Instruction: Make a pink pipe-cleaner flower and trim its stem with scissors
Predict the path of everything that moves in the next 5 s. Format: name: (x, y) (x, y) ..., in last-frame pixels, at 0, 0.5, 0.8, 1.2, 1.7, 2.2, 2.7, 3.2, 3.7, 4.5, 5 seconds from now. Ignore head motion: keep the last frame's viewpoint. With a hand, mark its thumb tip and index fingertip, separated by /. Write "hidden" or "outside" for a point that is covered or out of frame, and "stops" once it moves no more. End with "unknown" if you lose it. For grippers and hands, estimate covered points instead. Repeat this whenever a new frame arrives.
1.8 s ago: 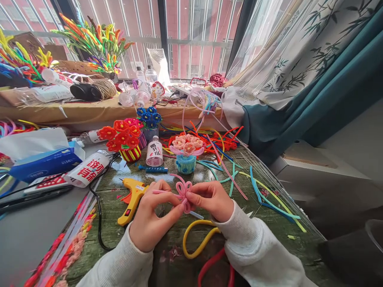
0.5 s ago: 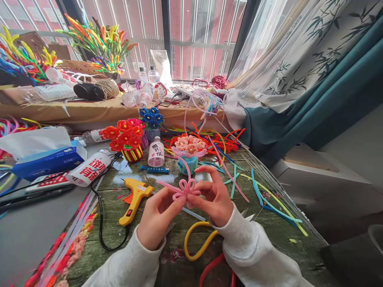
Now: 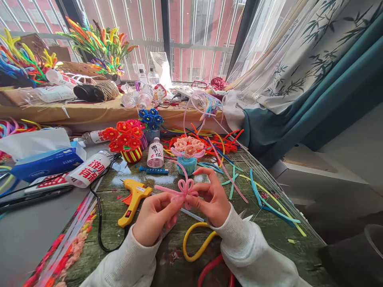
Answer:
pink pipe-cleaner flower: (186, 192) (187, 192) (186, 194) (187, 193) (191, 200) (193, 190) (188, 194) (188, 194) (189, 197) (194, 193) (190, 197)
left hand: (186, 199)/(183, 209) (186, 199)/(183, 210) (187, 202)/(186, 200) (188, 203)/(188, 200) (183, 229)/(199, 212) (181, 198)/(184, 196) (189, 202)/(189, 201) (188, 202)/(186, 199) (184, 215)/(193, 206) (190, 205)/(190, 206) (193, 209)/(191, 214)
right hand: (185, 199)/(195, 177) (184, 200)/(197, 182) (186, 199)/(200, 183) (187, 200)/(201, 182) (190, 204)/(199, 185) (193, 194)/(208, 183) (188, 200)/(202, 192) (188, 200)/(203, 192) (189, 201)/(205, 184) (196, 198)/(208, 180) (189, 203)/(204, 186)

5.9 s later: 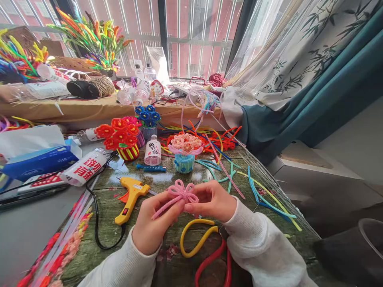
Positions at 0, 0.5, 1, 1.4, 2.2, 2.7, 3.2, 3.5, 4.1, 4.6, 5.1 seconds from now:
pink pipe-cleaner flower: (184, 194) (183, 194) (183, 195) (185, 193) (187, 194) (189, 195) (185, 196) (183, 197) (183, 195) (185, 195) (187, 201)
left hand: (187, 204)/(188, 204) (186, 204)/(188, 200) (191, 207)/(189, 207) (181, 209)/(186, 209) (174, 199)/(177, 200) (180, 211)/(186, 210) (181, 202)/(181, 207) (180, 201)/(179, 207) (180, 201)/(178, 208) (186, 203)/(185, 202) (183, 207)/(185, 207)
right hand: (184, 207)/(183, 205) (186, 204)/(186, 205) (184, 197)/(186, 200) (188, 192)/(188, 199) (187, 202)/(185, 200) (190, 198)/(188, 196) (189, 190)/(180, 199) (184, 202)/(177, 198) (184, 204)/(179, 196) (185, 202)/(181, 171) (186, 207)/(180, 178)

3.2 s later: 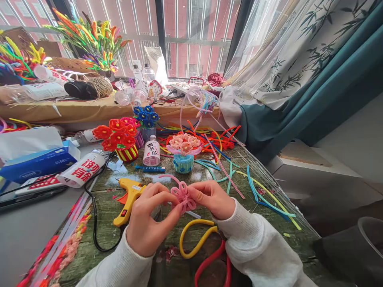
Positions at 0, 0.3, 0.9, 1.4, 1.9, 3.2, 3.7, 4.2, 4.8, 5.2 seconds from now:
pink pipe-cleaner flower: (184, 197) (181, 197) (182, 196) (184, 196) (185, 202) (183, 196) (183, 200) (190, 207) (191, 214) (185, 194)
left hand: (180, 203)/(179, 208) (179, 202)/(177, 208) (179, 202)/(177, 209) (184, 203)/(184, 203) (182, 208)/(184, 208) (184, 202)/(183, 201) (183, 206)/(183, 208) (177, 227)/(193, 215) (178, 243)/(193, 235) (165, 202)/(177, 196)
right hand: (187, 190)/(178, 200) (182, 203)/(176, 198) (182, 205)/(177, 196) (183, 203)/(180, 171) (185, 208)/(178, 178) (182, 202)/(181, 176) (181, 205)/(183, 172) (188, 211)/(181, 185) (191, 215)/(178, 190) (185, 197)/(187, 173)

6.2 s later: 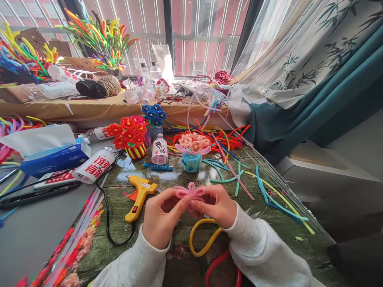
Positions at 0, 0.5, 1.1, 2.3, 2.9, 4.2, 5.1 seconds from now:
left hand: (192, 199)/(191, 199) (193, 199)/(192, 199) (190, 196)/(189, 196) (195, 201)/(193, 196) (188, 193)/(184, 187) (188, 198)/(188, 193) (185, 197)/(188, 192)
right hand: (188, 203)/(187, 208) (193, 194)/(192, 200) (189, 201)/(192, 197) (194, 198)/(194, 197) (189, 203)/(183, 189) (195, 197)/(191, 194) (194, 198)/(186, 199)

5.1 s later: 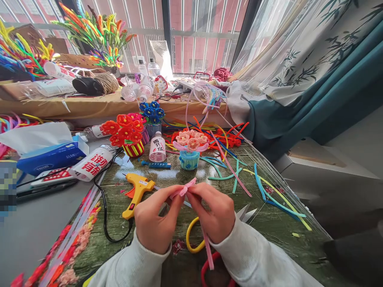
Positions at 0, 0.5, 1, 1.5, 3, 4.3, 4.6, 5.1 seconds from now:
pink pipe-cleaner flower: (185, 189) (185, 186) (187, 188) (189, 192) (188, 190) (186, 198) (188, 189) (185, 191)
left hand: (180, 194)/(184, 190) (180, 190)/(185, 185) (180, 193)/(184, 188) (177, 193)/(182, 183) (187, 204)/(189, 200) (182, 198)/(185, 213) (188, 198)/(181, 198) (183, 195)/(179, 200)
right hand: (189, 195)/(182, 196) (189, 193)/(182, 198) (188, 195)/(181, 195) (189, 199)/(183, 197) (190, 192)/(184, 196) (184, 199)/(185, 208) (187, 191)/(184, 194) (183, 194)/(182, 200)

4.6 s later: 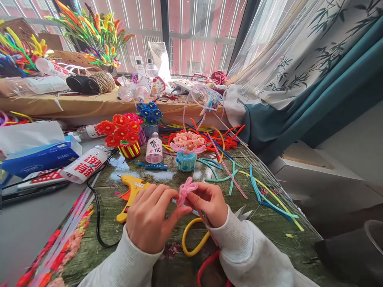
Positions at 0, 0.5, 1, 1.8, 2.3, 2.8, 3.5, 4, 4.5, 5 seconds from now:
pink pipe-cleaner flower: (186, 191) (182, 193) (183, 191) (179, 197) (179, 198) (184, 193) stops
left hand: (185, 200)/(178, 200) (180, 198)/(176, 202) (178, 202)/(182, 201) (174, 204)/(174, 218) (179, 206)/(175, 220) (181, 203)/(180, 203) (184, 203)/(181, 202) (179, 198)/(178, 207) (181, 202)/(179, 201) (181, 202)/(180, 202)
right hand: (184, 193)/(181, 196) (180, 196)/(180, 202) (179, 197)/(180, 202) (180, 203)/(181, 209) (178, 205)/(179, 208) (184, 199)/(181, 203) (182, 199)/(183, 204) (181, 204)/(181, 206) stops

